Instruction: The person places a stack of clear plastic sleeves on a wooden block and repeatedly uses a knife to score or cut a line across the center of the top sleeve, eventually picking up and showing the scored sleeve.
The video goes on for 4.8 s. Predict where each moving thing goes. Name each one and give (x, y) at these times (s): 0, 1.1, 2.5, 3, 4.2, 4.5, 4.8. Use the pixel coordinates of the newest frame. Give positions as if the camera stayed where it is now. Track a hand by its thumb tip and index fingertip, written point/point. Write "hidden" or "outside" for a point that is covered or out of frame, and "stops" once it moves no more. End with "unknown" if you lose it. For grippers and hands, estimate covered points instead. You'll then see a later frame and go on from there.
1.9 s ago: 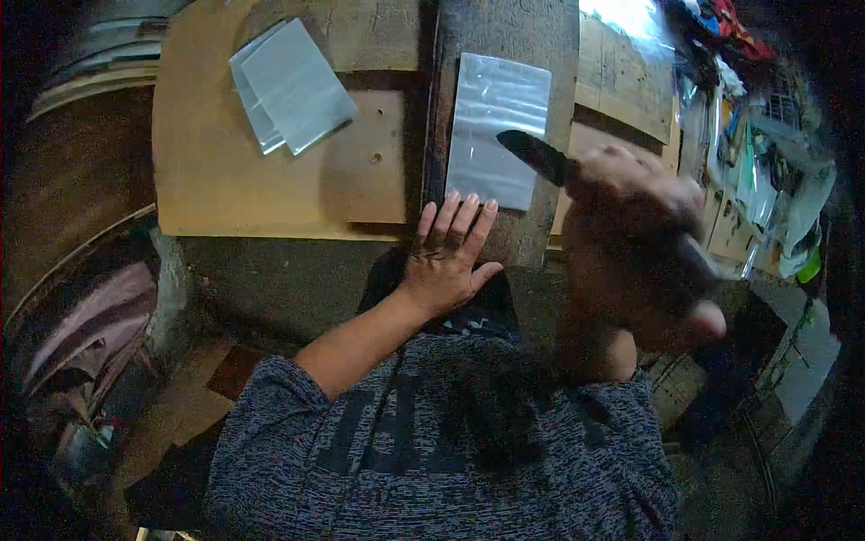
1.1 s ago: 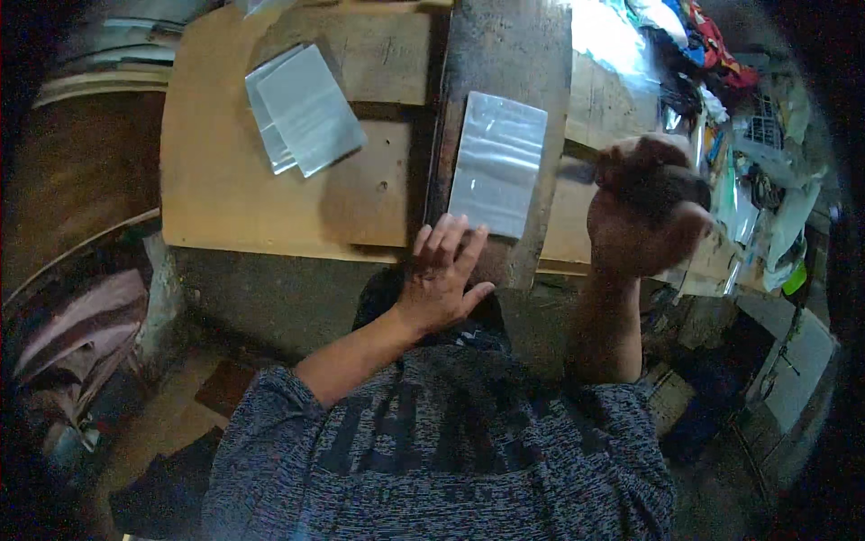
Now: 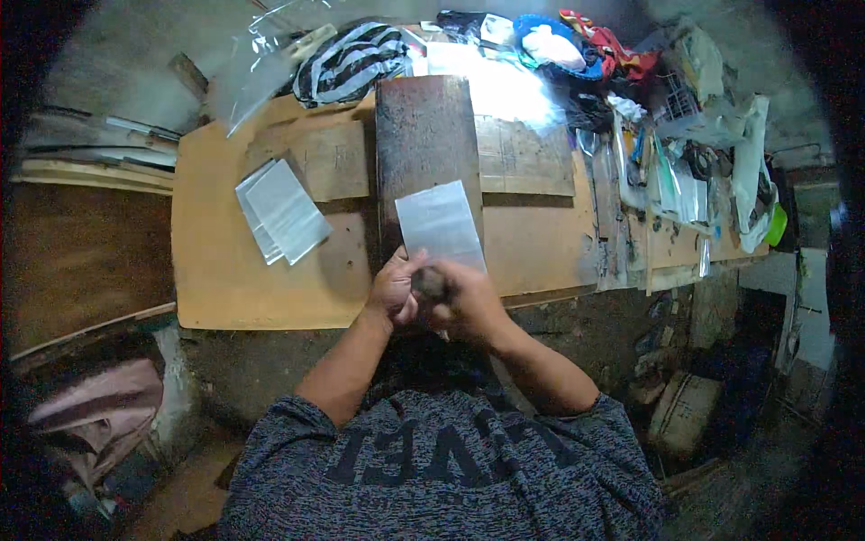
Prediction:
knife with wooden handle: (431, 285) (517, 186) (517, 186) (517, 186) (521, 178) (482, 182) (458, 188)
clear plastic sleeve: (442, 237) (429, 273) (425, 261) (434, 232) stops
left hand: (419, 247)/(434, 244) (410, 272)/(419, 262) (414, 237)/(412, 242) (450, 249)/(447, 224) (473, 256)/(459, 215) stops
right hand: (440, 293)/(434, 264) (439, 279)/(435, 274) (455, 218)/(457, 221) (461, 198)/(468, 200) (575, 161)/(553, 133) (607, 215)/(515, 155) (548, 216)/(479, 168)

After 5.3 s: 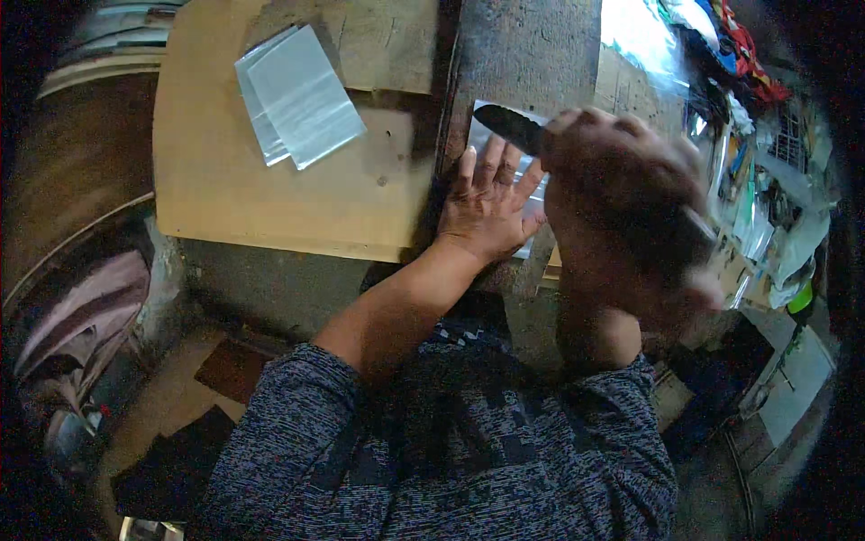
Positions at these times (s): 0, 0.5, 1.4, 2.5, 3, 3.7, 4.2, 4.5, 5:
knife with wooden handle: (568, 151) (599, 152) (631, 185) (612, 178) (635, 192) (556, 164) (604, 185) (637, 198) (571, 225)
left hand: (543, 213)/(540, 163) (543, 211)/(544, 155) (539, 216)/(537, 166) (541, 213)/(537, 169) (524, 225)/(534, 188) (523, 232)/(528, 198) (520, 228)/(534, 191) (522, 226)/(534, 189) (523, 231)/(527, 202)
right hand: (688, 317)/(610, 145) (718, 271)/(662, 153) (717, 315)/(653, 172) (716, 341)/(675, 192) (715, 314)/(668, 202) (680, 301)/(603, 167) (699, 319)/(654, 186) (720, 339)/(675, 224) (687, 380)/(625, 241)

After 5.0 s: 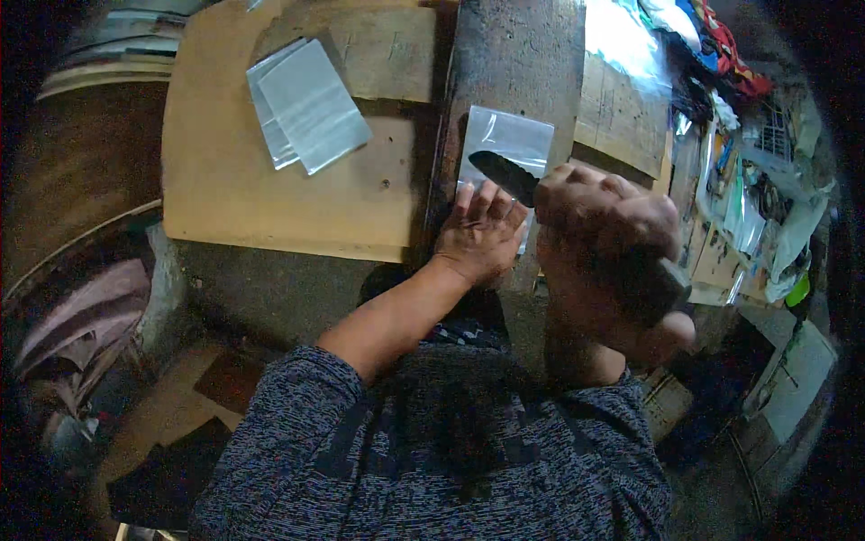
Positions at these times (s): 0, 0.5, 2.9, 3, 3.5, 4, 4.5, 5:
knife with wooden handle: (557, 203) (567, 186) (609, 228) (606, 218) (542, 242) (550, 228) (587, 236) (598, 246)
left hand: (517, 230)/(520, 202) (516, 226)/(524, 189) (516, 226)/(528, 195) (510, 234)/(526, 203) (509, 253)/(516, 224) (507, 248)/(520, 219) (506, 242)/(524, 215) (497, 260)/(514, 236)
right hand: (679, 333)/(606, 212) (679, 287)/(610, 187) (694, 313)/(640, 230) (689, 292)/(628, 217) (642, 348)/(587, 239) (633, 318)/(587, 220) (671, 325)/(627, 232) (677, 327)/(630, 246)

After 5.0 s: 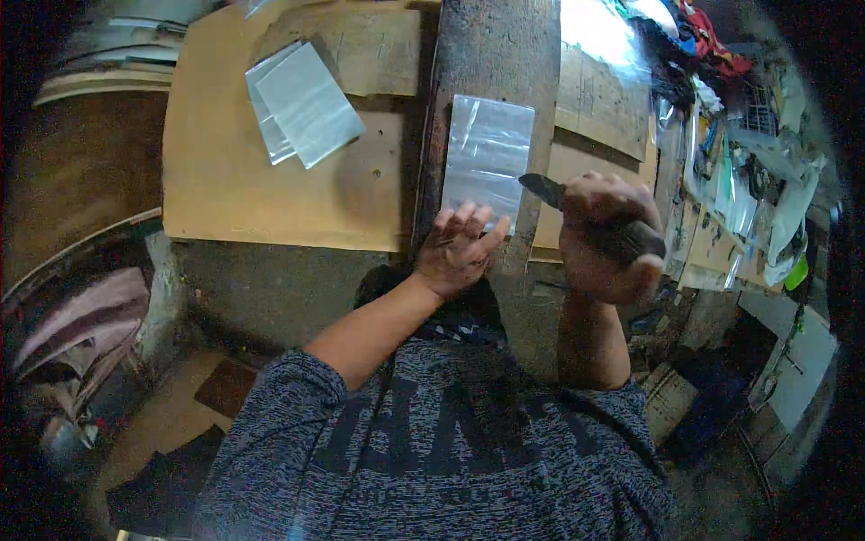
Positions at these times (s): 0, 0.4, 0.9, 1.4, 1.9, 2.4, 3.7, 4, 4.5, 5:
knife with wooden handle: (578, 206) (514, 227) (539, 206) (576, 219) (508, 230) (557, 238) (543, 239) (572, 253) (512, 266) (512, 252)
left hand: (489, 248)/(505, 222) (488, 249)/(503, 232) (489, 249)/(507, 225) (488, 254)/(503, 224) (486, 275)/(498, 238) (487, 273)/(499, 234) (484, 279)/(493, 237) (484, 280)/(494, 238) (483, 281)/(483, 249) (486, 282)/(491, 241)
right hand: (667, 277)/(611, 207) (613, 342)/(552, 227) (636, 295)/(578, 204) (658, 286)/(610, 221) (615, 309)/(558, 217) (651, 321)/(601, 243) (637, 325)/(578, 235) (652, 333)/(611, 264) (614, 372)/(559, 287) (597, 335)/(555, 257)

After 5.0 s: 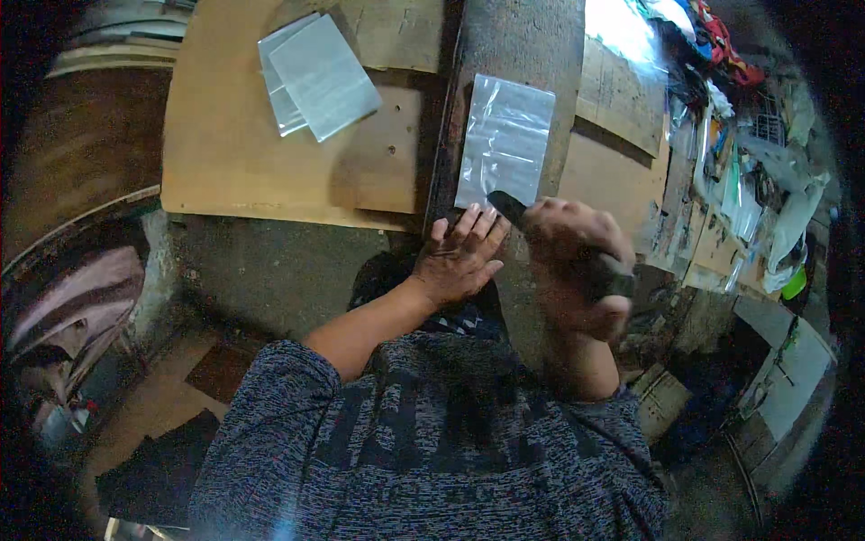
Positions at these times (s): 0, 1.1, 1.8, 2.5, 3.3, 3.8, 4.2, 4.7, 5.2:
knife with wooden handle: (543, 230) (600, 258) (536, 249) (588, 251) (528, 244) (568, 258) (593, 251) (615, 194) (614, 152)
left hand: (496, 268)/(504, 226) (477, 210)/(491, 167) (476, 174)/(491, 131) (474, 173)/(490, 131) unknown
right hand: (628, 317)/(585, 238) (680, 349)/(638, 273) (606, 312)/(556, 240) (663, 329)/(622, 265) (600, 342)/(544, 250) (645, 353)/(593, 275) (675, 327)/(627, 264) (698, 258)/(643, 193) (702, 203)/(641, 129)

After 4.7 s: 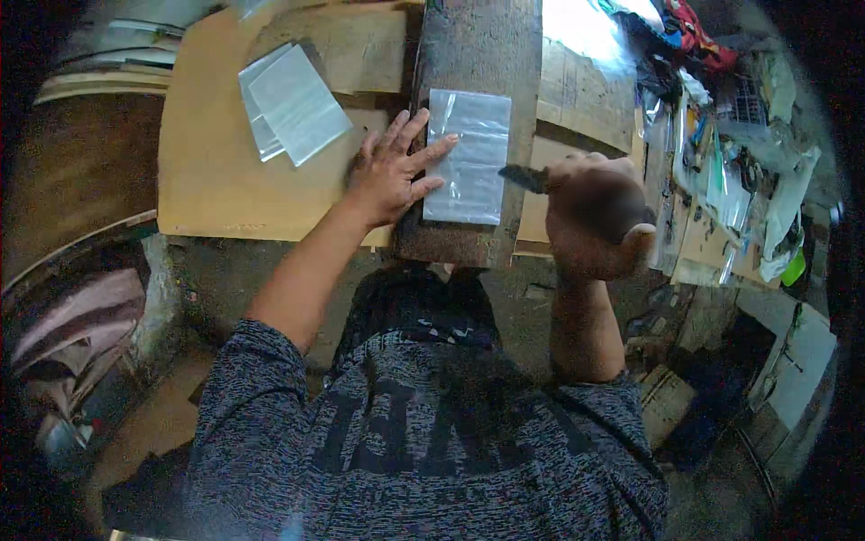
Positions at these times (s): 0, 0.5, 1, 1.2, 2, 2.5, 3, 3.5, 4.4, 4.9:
knife with wooden handle: (560, 188) (558, 147) (548, 150) (548, 158) (483, 96) (465, 130) (544, 179) (594, 152) (538, 106) (575, 144)
clear plastic sleeve: (468, 157) (468, 157) (468, 157) (468, 157) (468, 157) (468, 157) (468, 157) (530, 232) (513, 208) (488, 190)
left hand: (438, 184)/(453, 143) (438, 172)/(436, 108) (445, 198)/(450, 119) (443, 205)/(428, 133) (441, 217)/(426, 163) (444, 213)/(405, 156) (444, 208)/(412, 150) (461, 204)/(436, 153) (491, 193)/(481, 176) (498, 177)/(490, 176)
right hand: (657, 244)/(594, 184) (656, 185)/(588, 120) (636, 191)/(569, 132) (644, 216)/(577, 154) (611, 113)/(523, 66) (580, 143)/(492, 110) (643, 191)/(583, 143) (623, 80)/(616, 93) (543, 86)/(564, 76) (534, 182)/(552, 153)

